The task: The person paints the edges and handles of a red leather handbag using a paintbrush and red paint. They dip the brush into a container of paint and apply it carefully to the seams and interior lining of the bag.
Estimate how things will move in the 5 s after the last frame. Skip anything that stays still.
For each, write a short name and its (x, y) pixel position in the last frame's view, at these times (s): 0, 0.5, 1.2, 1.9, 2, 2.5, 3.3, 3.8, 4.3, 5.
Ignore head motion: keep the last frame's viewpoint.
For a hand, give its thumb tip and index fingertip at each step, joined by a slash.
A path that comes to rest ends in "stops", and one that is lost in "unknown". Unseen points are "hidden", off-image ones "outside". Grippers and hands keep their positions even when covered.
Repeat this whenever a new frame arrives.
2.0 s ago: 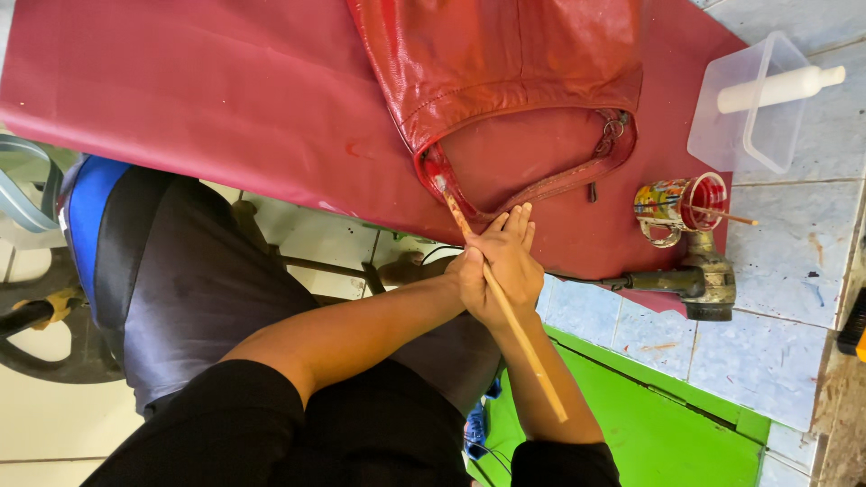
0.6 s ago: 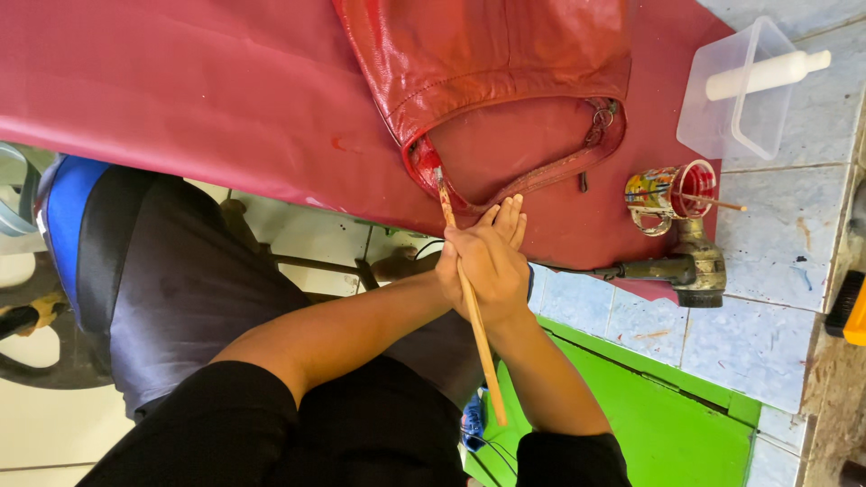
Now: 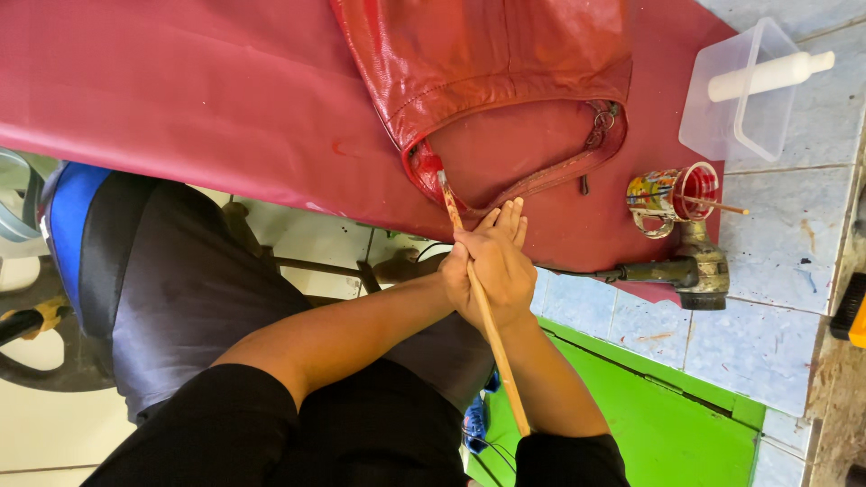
long wooden paintbrush: (482, 298) (468, 294) (488, 345) (509, 361) (507, 351) (521, 344) (494, 344) (504, 356) (509, 358) (503, 353)
left hand: (495, 222)/(489, 205) (511, 239)/(520, 214) (509, 245)/(525, 220) stops
right hand: (465, 236)/(492, 214) (462, 247)/(476, 225) (471, 296)/(466, 289) (495, 327)/(487, 315) (494, 320)/(486, 310) (509, 325)/(501, 312) (479, 315)/(473, 302) (489, 327)/(483, 314) (494, 331)/(488, 319) (486, 322)/(482, 310)

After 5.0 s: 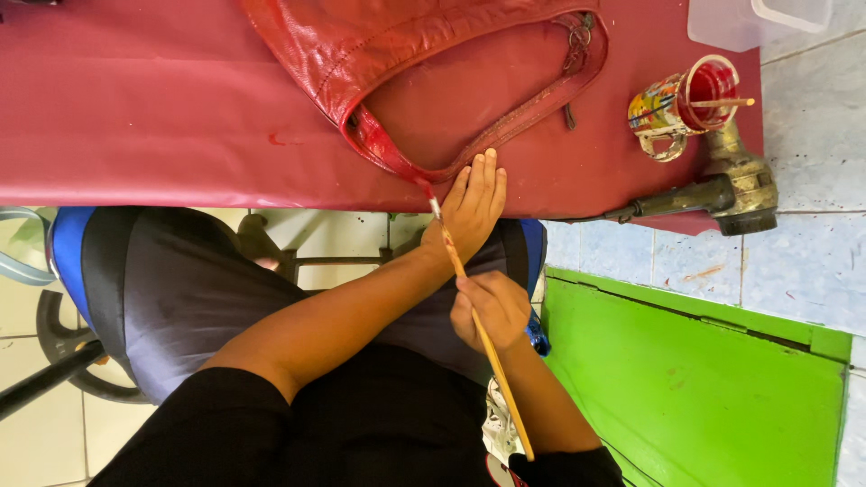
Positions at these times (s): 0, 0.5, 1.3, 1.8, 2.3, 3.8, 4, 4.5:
long wooden paintbrush: (478, 319) (463, 324) (431, 308) (471, 329) (507, 317) (511, 294) stops
left hand: (494, 200)/(503, 170) (493, 201)/(502, 170) (492, 201)/(502, 169) (494, 200)/(504, 171) (504, 192)/(504, 167) (524, 217)/(526, 155) stops
right hand: (455, 289)/(450, 277) (440, 283)/(435, 273) (415, 277)/(410, 261) (455, 303)/(451, 294) (496, 298)/(489, 287) (515, 280)/(504, 270) (513, 281)/(502, 273) (505, 287)/(495, 275)

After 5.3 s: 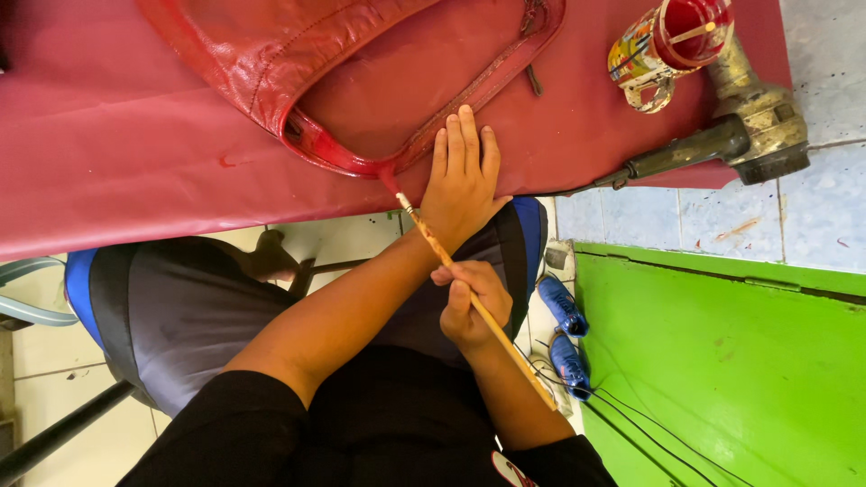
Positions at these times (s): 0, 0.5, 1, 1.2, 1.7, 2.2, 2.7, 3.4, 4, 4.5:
long wooden paintbrush: (468, 291) (460, 302) (480, 290) (458, 292) (463, 288) (498, 276) (488, 283) (493, 268) (505, 253) (517, 243)
right hand: (459, 281)/(452, 270) (447, 291)/(441, 280) (462, 274)/(457, 264) (448, 281)/(442, 273) (446, 273)/(441, 264) (494, 263)/(484, 256) (486, 265)/(476, 262) (490, 260)/(481, 253) (506, 247)/(496, 240) (516, 233)/(506, 227)

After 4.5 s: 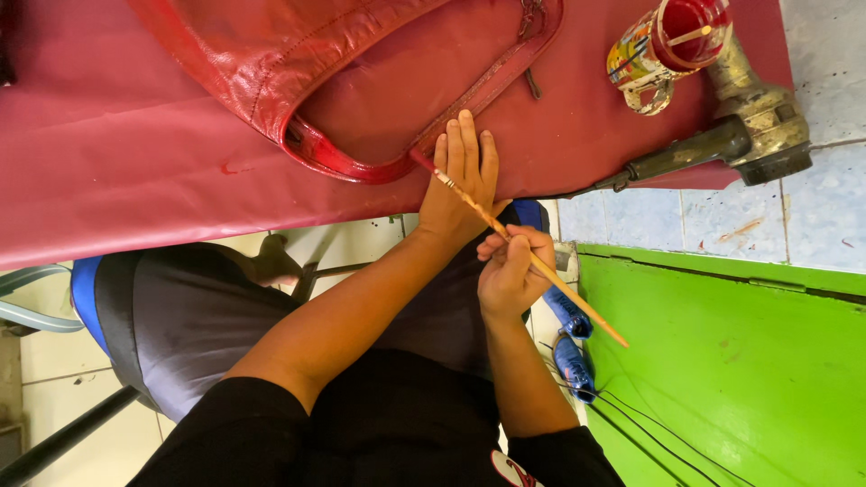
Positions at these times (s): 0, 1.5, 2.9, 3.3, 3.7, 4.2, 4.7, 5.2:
long wooden paintbrush: (518, 248) (446, 305) (469, 314) (498, 290) (514, 278) (514, 265) (542, 252) (522, 264)
right hand: (518, 237)/(507, 232) (436, 293)/(430, 284) (452, 298)/(449, 289) (491, 275)/(484, 268) (505, 253)/(488, 252) (515, 249)/(497, 245) (538, 232)/(520, 229) (504, 234)/(499, 240)

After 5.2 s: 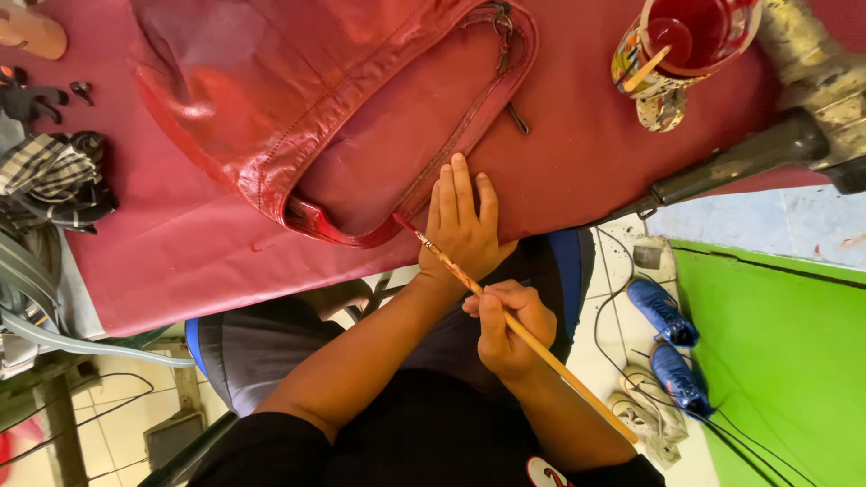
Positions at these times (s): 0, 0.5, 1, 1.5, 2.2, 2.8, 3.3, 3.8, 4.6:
long wooden paintbrush: (511, 322) (508, 314) (511, 322) (508, 352) (484, 345) outside (826, 81) (764, 151) (718, 149)
right hand: (489, 291)/(487, 296) (483, 283)/(481, 287) (484, 293)/(481, 295) (476, 311)/(474, 314) (458, 323)/(458, 319) outside (778, 36)/(766, 64) (758, 107)/(748, 110) (721, 109)/(716, 108)

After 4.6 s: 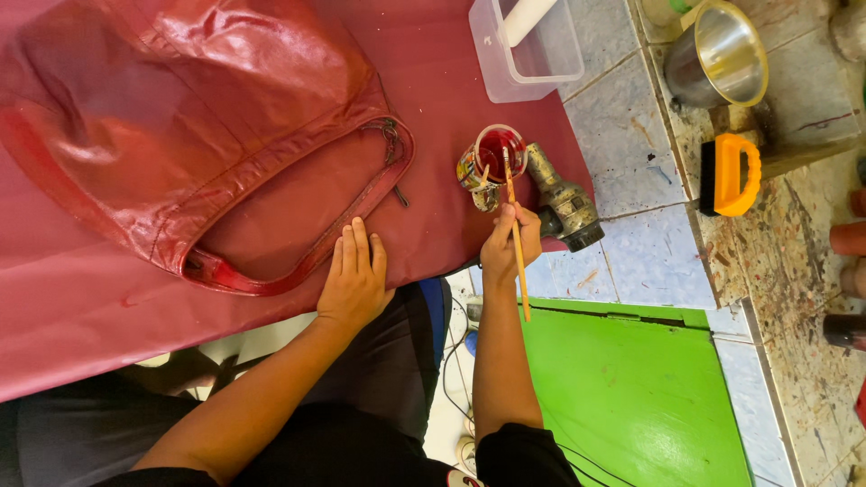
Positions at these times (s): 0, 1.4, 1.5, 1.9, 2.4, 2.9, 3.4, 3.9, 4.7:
long wooden paintbrush: (516, 230) (468, 347) (441, 339) (418, 326) (415, 335) (413, 315) (407, 337) (394, 364) (411, 339)
left hand: (394, 270)/(376, 236) (408, 289)/(380, 226) (415, 268)/(383, 225) (394, 237)/(392, 220) (421, 260)/(395, 218) (393, 241)/(393, 221) (417, 260)/(394, 219) (424, 278)/(393, 222) (425, 276)/(393, 223)
right hand: (515, 208)/(512, 207) (467, 334)/(467, 336) (431, 319)/(432, 322) (398, 300)/(396, 309) (392, 308)/(390, 315) (393, 298)/(391, 300) (382, 317)/(384, 319) (370, 344)/(372, 344) (394, 328)/(391, 328)

